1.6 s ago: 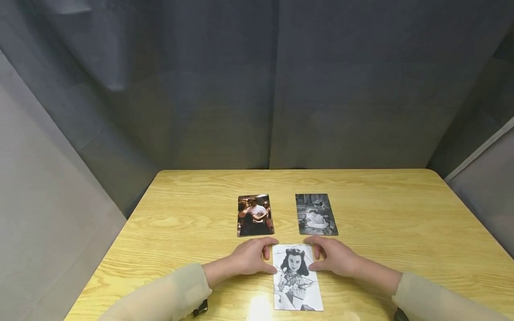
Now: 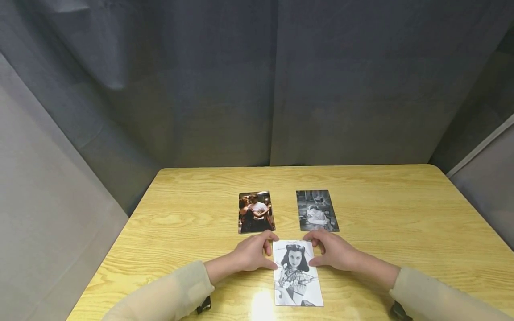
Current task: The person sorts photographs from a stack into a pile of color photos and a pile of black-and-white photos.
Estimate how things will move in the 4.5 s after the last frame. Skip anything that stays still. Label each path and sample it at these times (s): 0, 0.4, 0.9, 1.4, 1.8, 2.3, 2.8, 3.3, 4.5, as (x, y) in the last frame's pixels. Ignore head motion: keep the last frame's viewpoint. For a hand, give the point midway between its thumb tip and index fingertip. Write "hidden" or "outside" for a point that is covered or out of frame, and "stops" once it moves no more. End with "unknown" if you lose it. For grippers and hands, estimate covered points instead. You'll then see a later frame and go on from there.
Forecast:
black-and-white photo of a woman with hair bows: (297, 272) (297, 272) (297, 272) (297, 272) (297, 272) (297, 272) (297, 272) (296, 272) (302, 255)
left hand: (285, 251) (284, 251) (285, 249) (285, 251) (285, 250) (287, 250) (287, 249) (287, 250) (294, 229)
right hand: (312, 249) (312, 249) (312, 249) (313, 249) (313, 249) (313, 248) (312, 248) (309, 246) (313, 225)

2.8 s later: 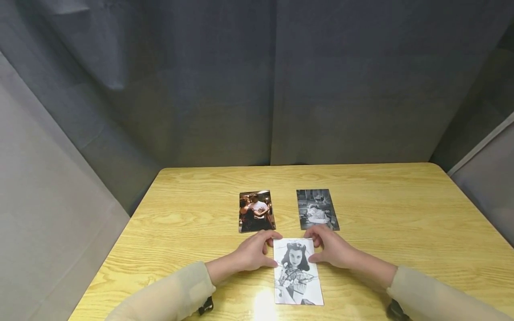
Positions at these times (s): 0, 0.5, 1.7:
black-and-white photo of a woman with hair bows: (297, 271) (296, 271) (302, 254)
left hand: (287, 248) (287, 249) (294, 228)
right hand: (312, 247) (309, 245) (313, 224)

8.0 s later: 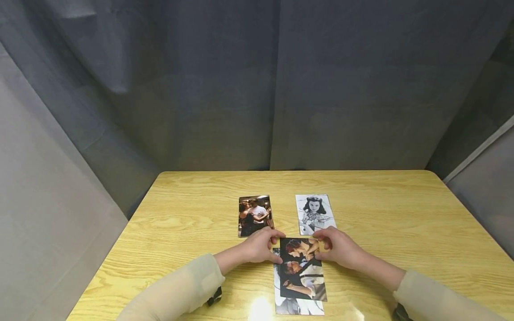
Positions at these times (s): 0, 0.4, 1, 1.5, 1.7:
left hand: (291, 246) (291, 248) (291, 248) (287, 242) (283, 236)
right hand: (320, 244) (319, 247) (318, 246) (314, 239) (310, 233)

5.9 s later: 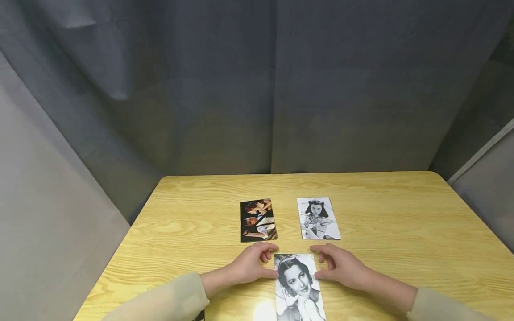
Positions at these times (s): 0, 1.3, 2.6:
black-and-white close-up portrait of a woman: (299, 289) (299, 288) (308, 251)
left hand: (286, 259) (286, 263) (295, 224)
right hand: (317, 258) (318, 263) (327, 219)

